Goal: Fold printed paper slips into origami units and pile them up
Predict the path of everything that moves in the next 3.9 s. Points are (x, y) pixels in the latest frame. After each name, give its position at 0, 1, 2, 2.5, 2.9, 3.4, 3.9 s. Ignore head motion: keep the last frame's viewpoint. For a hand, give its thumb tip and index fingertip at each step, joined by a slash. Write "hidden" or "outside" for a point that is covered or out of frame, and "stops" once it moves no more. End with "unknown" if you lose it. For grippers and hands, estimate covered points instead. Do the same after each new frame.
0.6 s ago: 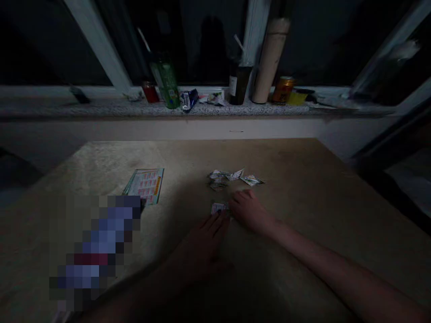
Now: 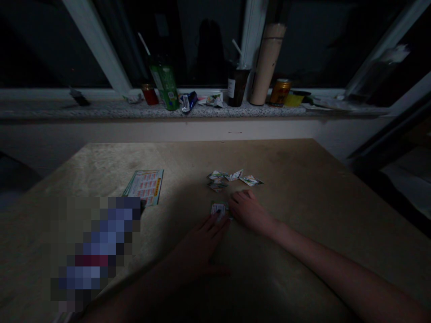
right hand: (232, 209)/(232, 209) (241, 230)/(233, 221) (244, 219)/(239, 215) (245, 217)/(241, 214) (244, 217)/(240, 215) (240, 225)/(230, 213) (239, 226)/(232, 221)

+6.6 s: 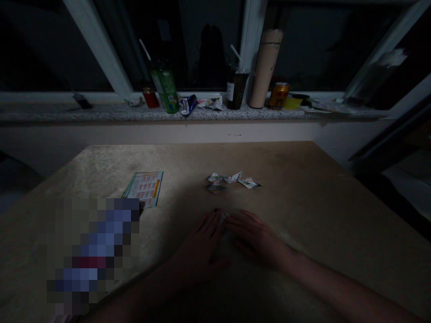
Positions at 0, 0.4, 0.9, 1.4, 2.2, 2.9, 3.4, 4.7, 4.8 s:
green and white printed paper slip: (226, 225) (225, 228) (223, 232) (221, 234) (223, 232) (224, 231) (222, 229) (223, 225) (223, 225)
left hand: (229, 261)/(229, 221) (222, 255)/(226, 219) (221, 248)/(223, 217) (216, 245)/(224, 220) (222, 246)/(224, 215) (220, 233)/(223, 214) (216, 233)/(223, 215) (229, 283)/(229, 236) (230, 283)/(229, 236)
right hand: (235, 241)/(223, 227) (238, 242)/(227, 221) (233, 241)/(220, 230) (229, 246)/(222, 238) (230, 241)/(219, 224) (231, 240)/(219, 223) (230, 242)/(220, 236) (232, 243)/(222, 222) (232, 244)/(222, 226)

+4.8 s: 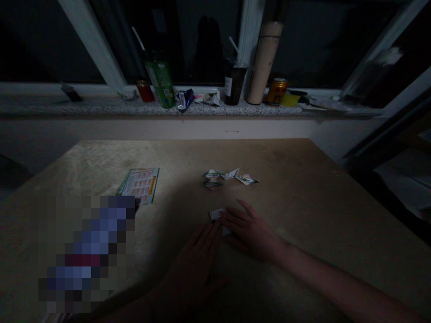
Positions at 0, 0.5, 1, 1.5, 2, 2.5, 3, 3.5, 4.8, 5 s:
green and white printed paper slip: (220, 222) (220, 222) (220, 222) (221, 221) (220, 222) (220, 223) (221, 222) (220, 222) (228, 222) (227, 226)
left hand: (226, 278)/(226, 232) (224, 277)/(225, 233) (224, 278)/(224, 232) (224, 279)/(225, 233) (224, 279)/(225, 234) (224, 279)/(225, 233) (224, 279)/(225, 233) (224, 268)/(227, 231) (225, 266)/(237, 241) (222, 241)/(230, 228)
right hand: (228, 240)/(219, 222) (227, 238)/(222, 213) (228, 238)/(222, 212) (225, 234)/(222, 211) (228, 238)/(222, 223) (231, 242)/(225, 229) (232, 248)/(226, 238) (234, 243)/(226, 240) (239, 230)/(231, 216) (237, 230)/(229, 217)

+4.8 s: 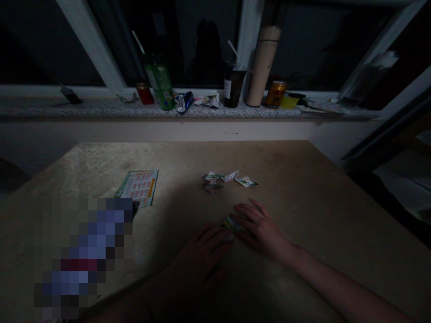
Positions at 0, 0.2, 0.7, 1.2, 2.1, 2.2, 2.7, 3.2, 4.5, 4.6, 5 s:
green and white printed paper slip: (228, 225) (227, 229) (227, 228) (224, 229) (222, 223) (223, 223) (225, 221) stops
left hand: (225, 270)/(237, 244) (222, 244)/(230, 231) (221, 232)/(224, 230) (217, 227)/(224, 220) (213, 228)/(220, 217) (215, 236)/(224, 221) (214, 269)/(227, 230) (220, 276)/(230, 234) (220, 274)/(227, 229) (218, 269)/(226, 229) (221, 282)/(230, 235)
right hand: (239, 233)/(231, 218) (237, 233)/(229, 220) (235, 238)/(227, 225) (235, 246)/(223, 244) (232, 244)/(223, 233) (233, 243)/(225, 231) (238, 243)/(227, 230) (231, 223)/(234, 223) (228, 216)/(229, 217) stops

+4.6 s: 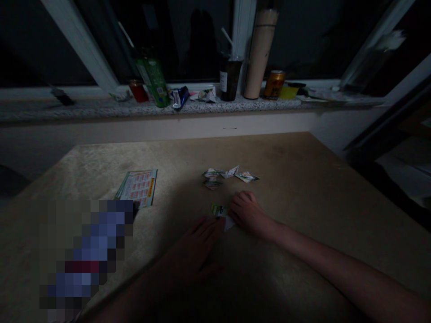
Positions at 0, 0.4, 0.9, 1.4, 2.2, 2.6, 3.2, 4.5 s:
left hand: (221, 266)/(228, 225) (224, 278)/(232, 232) (226, 272)/(233, 230) (227, 274)/(233, 228) (227, 277)/(232, 230) (227, 276)/(233, 230) (228, 279)/(232, 230) (220, 250)/(224, 221)
right hand: (229, 212)/(231, 213) (230, 214)/(231, 214) (229, 213)/(231, 213) (239, 242)/(232, 229) (243, 231)/(236, 226) (246, 228)/(238, 224) (247, 226)/(240, 222) (237, 268)/(223, 257)

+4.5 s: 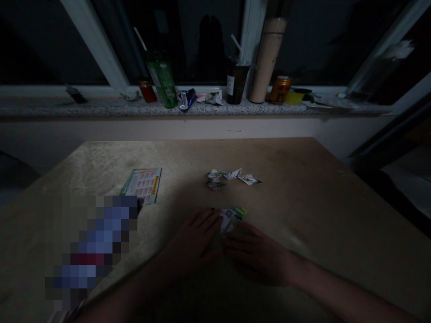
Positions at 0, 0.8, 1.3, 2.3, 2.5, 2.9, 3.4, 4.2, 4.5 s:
green and white printed paper slip: (228, 218) (226, 227) (228, 228) stops
left hand: (220, 251)/(225, 222) (220, 239)/(225, 225) (222, 240)/(229, 225) (220, 239)/(227, 226) (221, 241)/(228, 227) (223, 241)/(231, 226) (225, 240)/(231, 227) stops
right hand: (237, 269)/(224, 257) (241, 241)/(231, 238) (243, 240)/(234, 236) (245, 241)/(235, 236) (246, 239)/(236, 236) stops

